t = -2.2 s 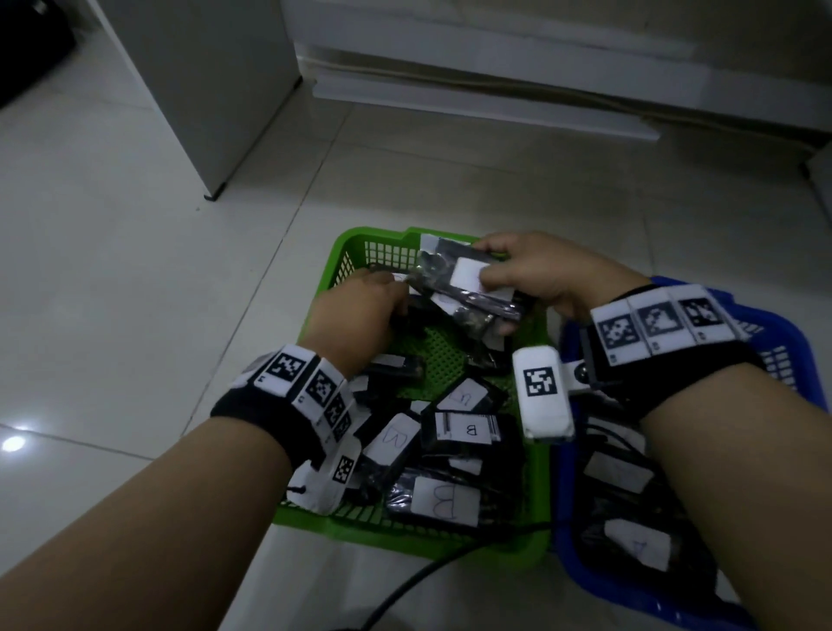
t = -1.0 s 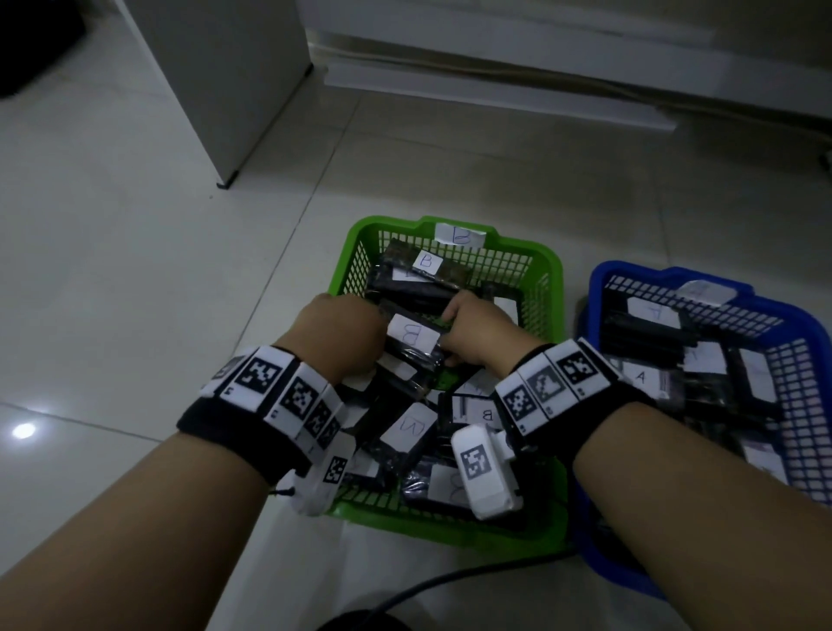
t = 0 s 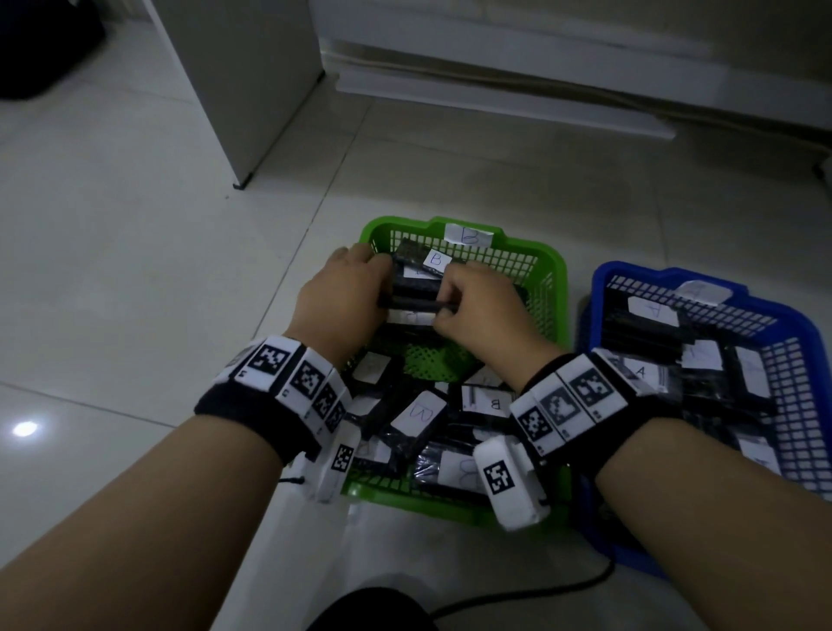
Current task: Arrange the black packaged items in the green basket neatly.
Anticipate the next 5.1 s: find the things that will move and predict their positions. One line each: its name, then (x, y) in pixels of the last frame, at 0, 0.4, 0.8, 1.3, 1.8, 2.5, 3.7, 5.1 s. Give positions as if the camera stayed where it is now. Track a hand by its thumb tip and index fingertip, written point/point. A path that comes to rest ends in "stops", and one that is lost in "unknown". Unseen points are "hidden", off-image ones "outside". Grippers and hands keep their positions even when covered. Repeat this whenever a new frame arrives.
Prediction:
black packet with white B label: (419, 414) (419, 414) (418, 413) (450, 358) (446, 355) (402, 359) (389, 349) (413, 361)
black packet with barcode B label: (485, 402) (485, 402) hidden hidden hidden hidden (433, 386) (482, 332)
small black packet with B label: (485, 377) (485, 377) (485, 377) (485, 377) (485, 377) (464, 384) hidden (491, 444)
left hand: (383, 306)/(385, 286) (399, 361)/(393, 340) (398, 399)/(388, 352) (392, 397)/(392, 349) (391, 363)/(401, 347) (386, 382)/(406, 364) (383, 370)/(391, 317) (407, 410)/(417, 326)
right hand: (441, 317)/(442, 308) (427, 354)/(425, 341) (422, 435)/(421, 380) (455, 344)/(460, 340) (454, 336)/(469, 349) (455, 391)/(468, 368) (447, 386)/(438, 359) (482, 350)/(482, 325)

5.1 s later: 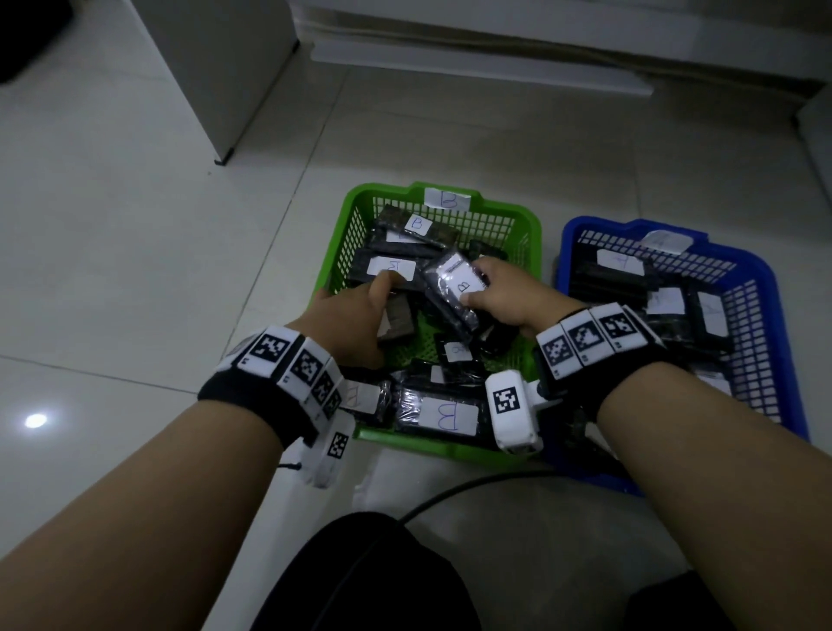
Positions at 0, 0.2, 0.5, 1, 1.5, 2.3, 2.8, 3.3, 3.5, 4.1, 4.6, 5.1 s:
black packet with barcode B label: (455, 286) (449, 294) (449, 296) (447, 310) (443, 319) (447, 329) (446, 334) (471, 272) (456, 269) stops
small black packet with B label: (458, 354) (458, 354) (458, 354) (458, 354) (458, 354) (458, 354) (458, 354) (458, 354) (458, 354) (458, 354) (458, 354) (425, 363)
black packet with white label: hidden hidden hidden hidden hidden hidden hidden (464, 328) (464, 328) (464, 328) (454, 328) (455, 352)
left hand: (389, 361)/(395, 284) (390, 353)/(392, 294) (384, 343)/(393, 285) (371, 368)/(383, 313) (380, 326)/(387, 286) (389, 334)/(382, 320) (384, 342)/(385, 339) (379, 339)/(375, 329) (394, 335)/(392, 330) (400, 341)/(406, 337) (394, 345)/(402, 338) (363, 400)/(374, 362)
right hand: (458, 304)/(458, 283) (453, 309)/(461, 285) (450, 316)/(458, 310) (447, 325)/(442, 313) (450, 333)/(448, 323) (463, 345)/(430, 317) (461, 354)/(446, 351) (479, 272)/(466, 255) (466, 278)/(450, 254) (468, 300)/(470, 274) (465, 349)/(447, 303) (431, 385)/(443, 355)

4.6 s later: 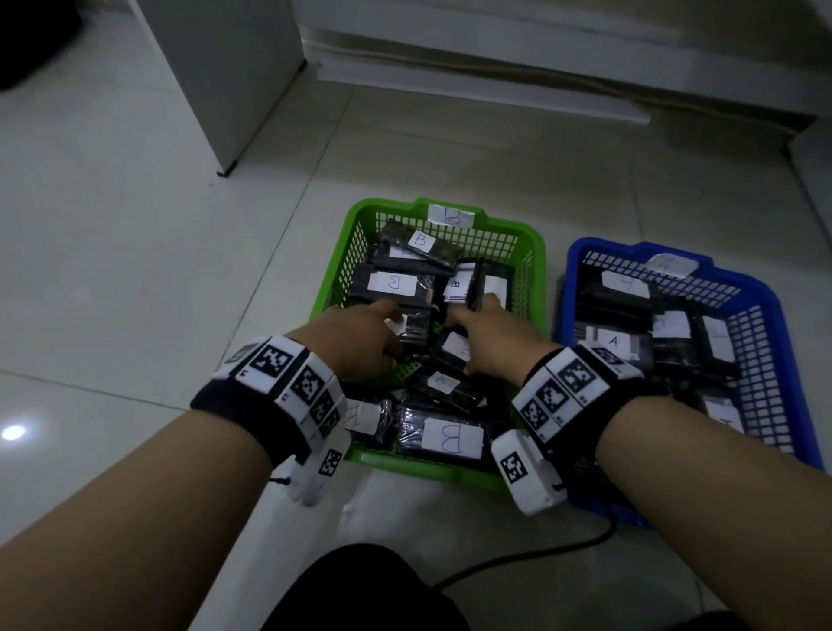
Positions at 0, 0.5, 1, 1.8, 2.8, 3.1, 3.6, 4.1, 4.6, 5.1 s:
small black packet with B label: (442, 384) (437, 376) (450, 366) (453, 351) (468, 344) (468, 344) (468, 344) (468, 344) (458, 352) (464, 355)
black packet with white label: (458, 347) (458, 372) (459, 397) (459, 397) (445, 396) (445, 396) (444, 395) (442, 388) stops
small black packet with white label: (399, 351) (399, 351) (399, 351) (384, 365) (370, 369) (375, 370) (383, 371) (390, 376) (379, 371) (368, 366)
left hand: (397, 363)/(405, 357) (363, 420)/(375, 381) (366, 375)/(374, 349) (386, 398)/(395, 394) (323, 383)/(338, 362) (348, 414)/(356, 380) (370, 402)/(388, 373) (403, 395)/(421, 368) (409, 379)/(422, 347) (376, 306)/(380, 276)
right hand: (469, 369)/(450, 321) (435, 406)/(447, 375) (489, 376)/(474, 343) (463, 363)/(463, 348) (472, 412)/(452, 387) (475, 412)/(454, 394) (475, 413)/(455, 396) (484, 406)/(453, 380) (489, 363)/(470, 358) (442, 277)/(440, 244)

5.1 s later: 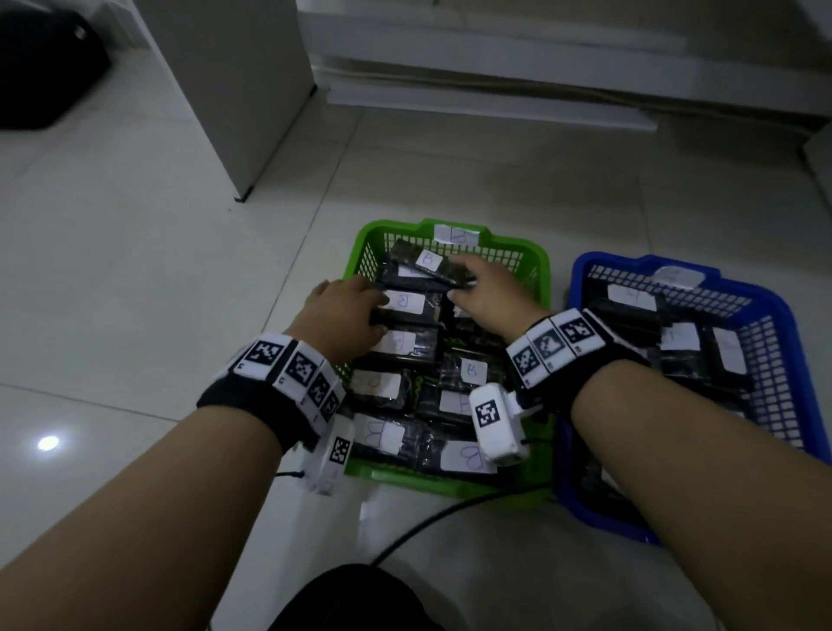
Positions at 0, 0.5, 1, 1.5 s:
slim brownish-black packet with B label: (429, 261) (418, 263) (405, 307) (407, 304)
left hand: (385, 327)/(388, 297) (372, 308)/(381, 290) (370, 332)/(396, 299) (372, 322)/(392, 312)
right hand: (448, 297)/(446, 265) (442, 290)/(447, 274) (439, 295)/(436, 280) (471, 346)/(464, 332)

